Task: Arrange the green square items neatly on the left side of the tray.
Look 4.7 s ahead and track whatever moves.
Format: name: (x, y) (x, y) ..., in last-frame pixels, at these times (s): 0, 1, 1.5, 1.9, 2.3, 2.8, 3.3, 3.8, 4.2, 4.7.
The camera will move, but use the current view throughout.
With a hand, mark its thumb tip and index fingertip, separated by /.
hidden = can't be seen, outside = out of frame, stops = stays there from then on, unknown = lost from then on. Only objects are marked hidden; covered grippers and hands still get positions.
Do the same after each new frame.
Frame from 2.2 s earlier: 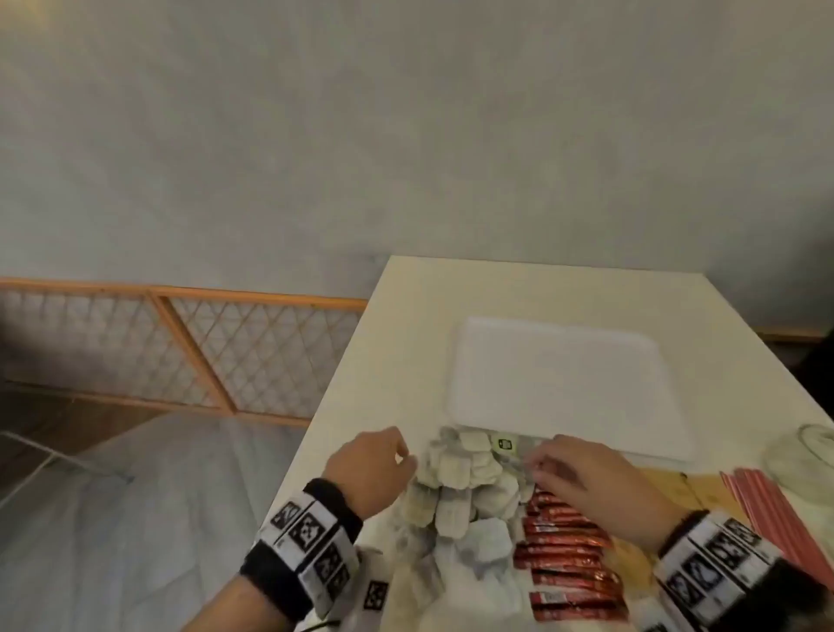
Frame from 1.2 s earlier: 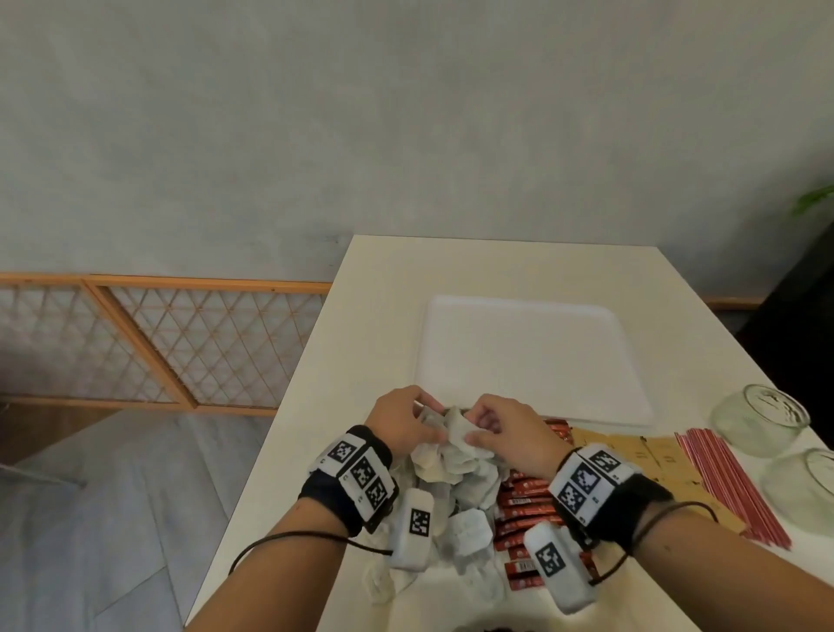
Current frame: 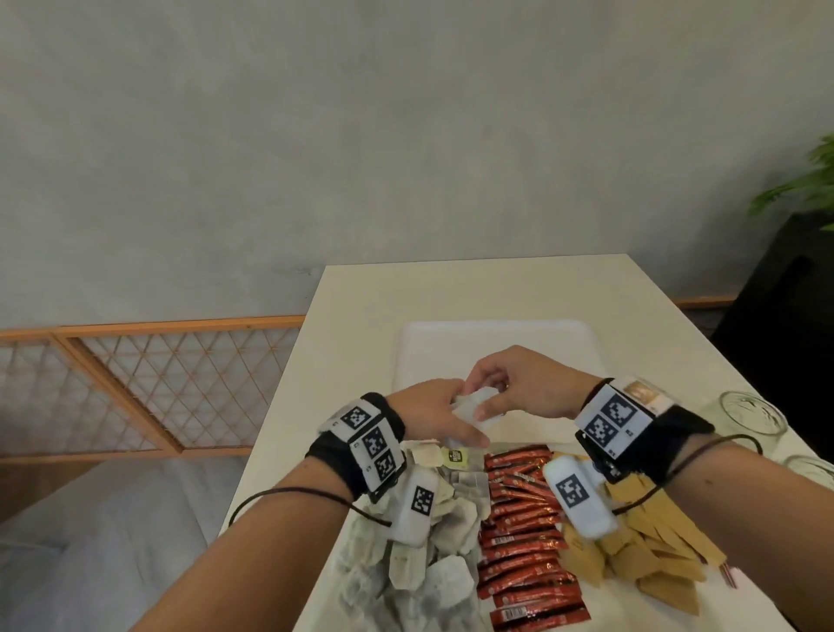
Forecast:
green-tagged tea bag: hidden (446, 344) (420, 336) (411, 323) stops
green-tagged tea bag: hidden hidden hidden hidden hidden (456, 334) (463, 344) (450, 350) (432, 325) (429, 323)
bunch of tea bags: (470, 405) (425, 317) (385, 321) (387, 313) (413, 315) (417, 316) (442, 308) (415, 325) (405, 324) (415, 322)
left hand: (488, 440)/(483, 413) (444, 341)/(439, 347) (397, 325)/(400, 336) (404, 325)/(404, 329) (415, 326)/(427, 325) (432, 330)/(429, 329) (460, 324)/(451, 336) (426, 336)/(429, 339) (414, 334)/(418, 337) (416, 335)/(426, 332)
right hand: (476, 418)/(467, 398) (450, 323)/(446, 333) (424, 326)/(423, 328) (412, 312)/(411, 313) (427, 310)/(425, 322) (460, 318)/(462, 322) (463, 314)/(459, 321) (450, 336)/(452, 340) (436, 320)/(436, 317) (434, 312)/(437, 312)

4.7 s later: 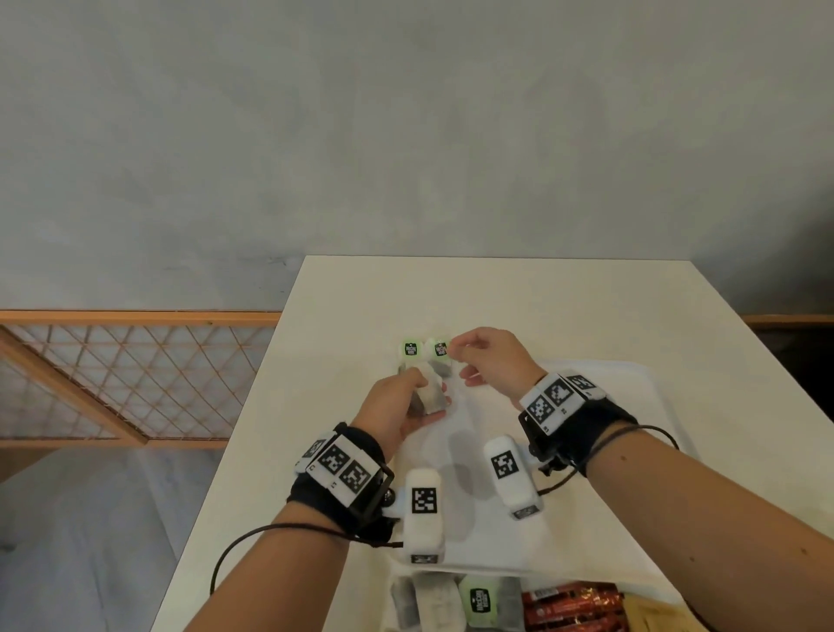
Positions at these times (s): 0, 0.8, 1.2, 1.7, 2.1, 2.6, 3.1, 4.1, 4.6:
green-tagged tea bag: hidden (518, 427) (494, 426) (478, 411) (468, 371) (464, 359) (464, 351) stops
green-tagged tea bag: hidden hidden hidden hidden hidden hidden (459, 399) (468, 424) (416, 376)
bunch of tea bags: (427, 390) (469, 417) (479, 410) (447, 405) (412, 396) (434, 395) (452, 419) hidden hidden
left hand: (424, 386)/(437, 379) (482, 424)/(484, 420) (502, 418)/(501, 429) (465, 405)/(467, 412) (420, 387)/(429, 400) (438, 403)/(444, 399) (455, 389)/(466, 399) (457, 409)/(448, 433) (370, 368)/(381, 388)
right hand: (450, 351)/(452, 347) (512, 407)/(530, 422) (510, 394)/(493, 413) (486, 399)/(490, 409) (473, 358)/(475, 364) (472, 344)/(479, 343) (479, 398)/(482, 400) (477, 405)/(480, 413) (426, 364)/(429, 366)

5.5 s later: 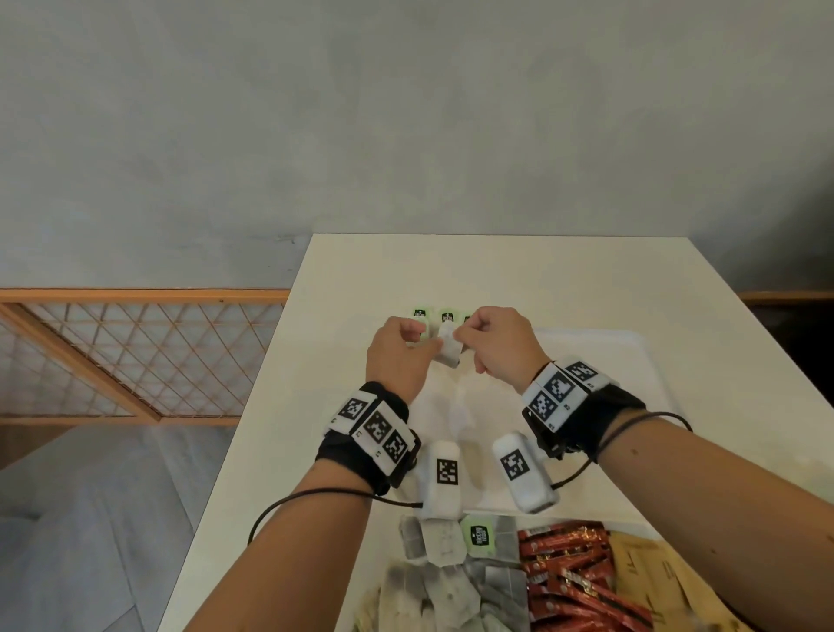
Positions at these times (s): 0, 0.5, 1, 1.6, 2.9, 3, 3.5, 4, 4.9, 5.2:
green-tagged tea bag: (489, 537) (489, 537) (489, 537) (489, 537) (560, 556) (567, 560) (584, 564) (564, 534) (550, 510) (513, 439)
bunch of tea bags: hidden hidden hidden hidden (511, 600) (511, 600) (526, 594) (516, 501) (508, 480) (474, 442)
left hand: (438, 335)/(423, 328) (445, 350)/(446, 357) (428, 340)/(405, 324) (426, 349)/(413, 332) outside/(519, 571) outside/(516, 562) (522, 631)/(508, 606) (550, 508)/(547, 515) (542, 512)/(539, 498) (498, 438)/(494, 446)
right hand: (459, 331)/(466, 341) (466, 336)/(466, 333) (461, 336)/(459, 340) (457, 325)/(456, 329) (580, 561)/(591, 570) (588, 565)/(598, 574) (605, 569)/(614, 576) (587, 533)/(573, 534) (534, 485)/(547, 497) (510, 418)/(515, 431)

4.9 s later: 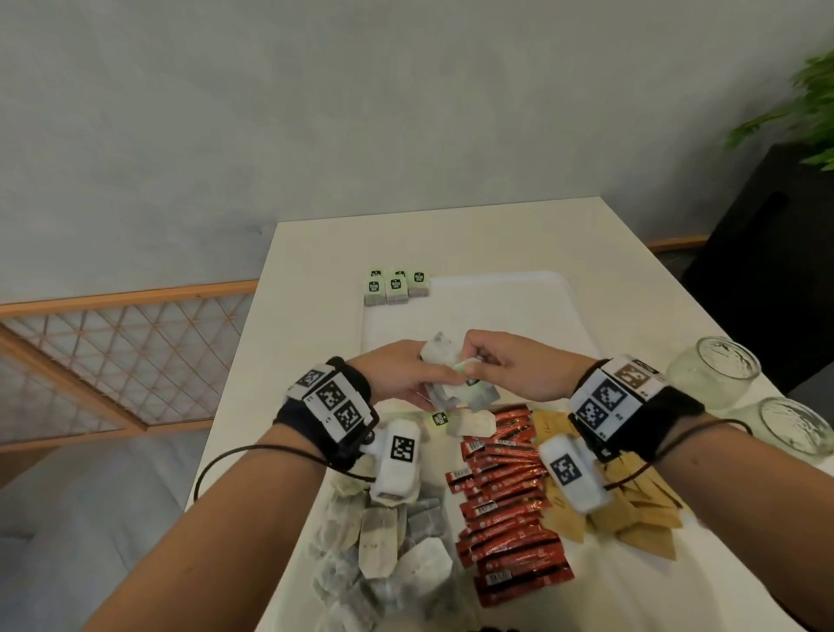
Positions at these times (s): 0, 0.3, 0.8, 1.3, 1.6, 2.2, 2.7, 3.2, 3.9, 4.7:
green-tagged tea bag: (477, 387) (451, 348) (423, 297) (415, 284) stops
green-tagged tea bag: hidden hidden hidden hidden (420, 310) (428, 318) (420, 319) (385, 312) (375, 293) (375, 293)
bunch of tea bags: (442, 365) (420, 353) (390, 323) (394, 317) (399, 319) (403, 322) (398, 319) (345, 316) (371, 312) (388, 308)
left hand: (466, 381)/(467, 377) (437, 345)/(437, 357) (394, 315)/(393, 326) (399, 310)/(400, 316) (403, 301)/(414, 315) (407, 318)/(420, 319) (406, 309)/(411, 314) (348, 305)/(354, 308) (369, 305)/(377, 305) (395, 307)/(395, 302)
right hand: (462, 367)/(470, 372) (446, 331)/(450, 339) (428, 286)/(430, 288) (406, 278)/(410, 281) (422, 303)/(423, 294) (420, 321)/(416, 311) (424, 301)/(418, 301) (386, 296)/(386, 297) (419, 272)/(424, 275) (406, 278)/(409, 277)

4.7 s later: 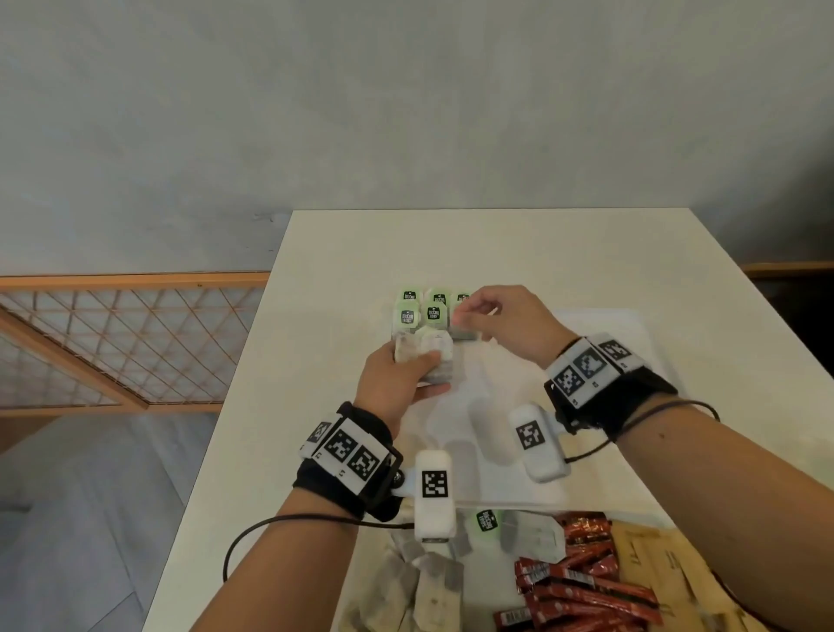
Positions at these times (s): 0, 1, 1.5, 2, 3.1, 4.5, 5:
green-tagged tea bag: hidden (489, 392) (471, 377) (436, 335) (435, 328) stops
green-tagged tea bag: hidden hidden (444, 368) (405, 368) (472, 348) (462, 323) (462, 323)
green-tagged tea bag: hidden hidden hidden hidden hidden (480, 388) (494, 396)
bunch of tea bags: (425, 353) (470, 374) (429, 374) (381, 366) (415, 368) (453, 413) hidden
left hand: (436, 355)/(434, 343) (485, 375)/(493, 394) (443, 365)/(445, 377) (398, 359)/(405, 367) (422, 361)/(434, 363) (458, 394)/(467, 397) (479, 387)/(475, 365)
right hand: (452, 317)/(456, 315) (497, 350)/(493, 372) (469, 363)/(473, 357) (448, 319)/(447, 322) (480, 336)/(482, 337) (491, 386)/(497, 370) (501, 408)/(507, 376)

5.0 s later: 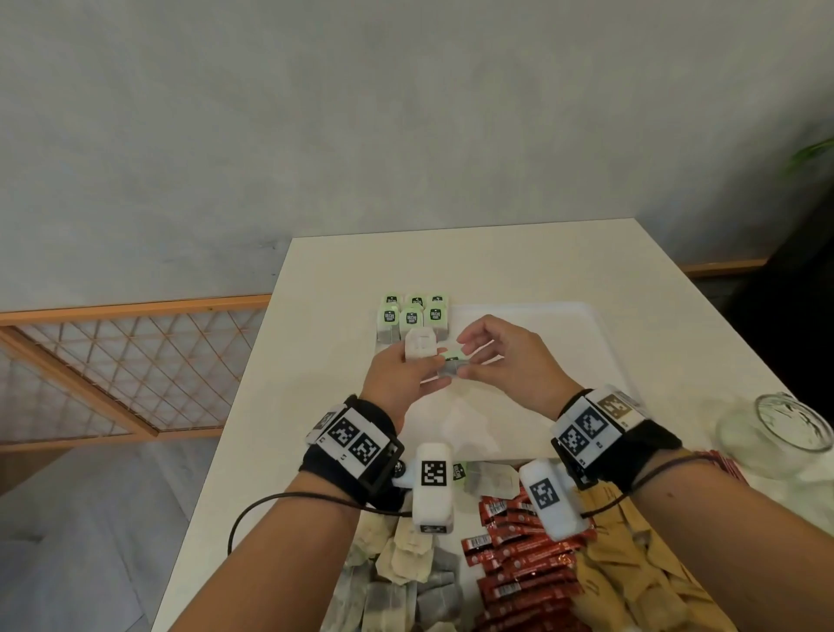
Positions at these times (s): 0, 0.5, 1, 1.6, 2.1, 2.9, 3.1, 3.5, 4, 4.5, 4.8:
green-tagged tea bag: (453, 365) (443, 375) (423, 362) (388, 332) stops
green-tagged tea bag: (421, 345) (415, 344) (372, 363) (359, 351) (413, 346) (430, 363) (428, 351) (413, 330) stops
left hand: (442, 359)/(439, 343) (437, 349)/(437, 336) (365, 348)/(378, 345) (368, 359)/(370, 350) (413, 358)/(410, 351) (424, 359)/(426, 360) (397, 346)/(400, 329) (394, 340)/(390, 327) (402, 351)/(398, 338) (382, 498)/(365, 470) (386, 541)/(343, 552)
right hand: (459, 374)/(463, 348) (451, 356)/(451, 357) (424, 348)/(426, 351) (389, 316)/(392, 313) (420, 334)/(427, 337) (437, 345)/(441, 348) (432, 337)/(437, 339) (421, 316)/(424, 319) (427, 331)/(427, 333) (442, 508)/(440, 494) (412, 612)/(409, 546)

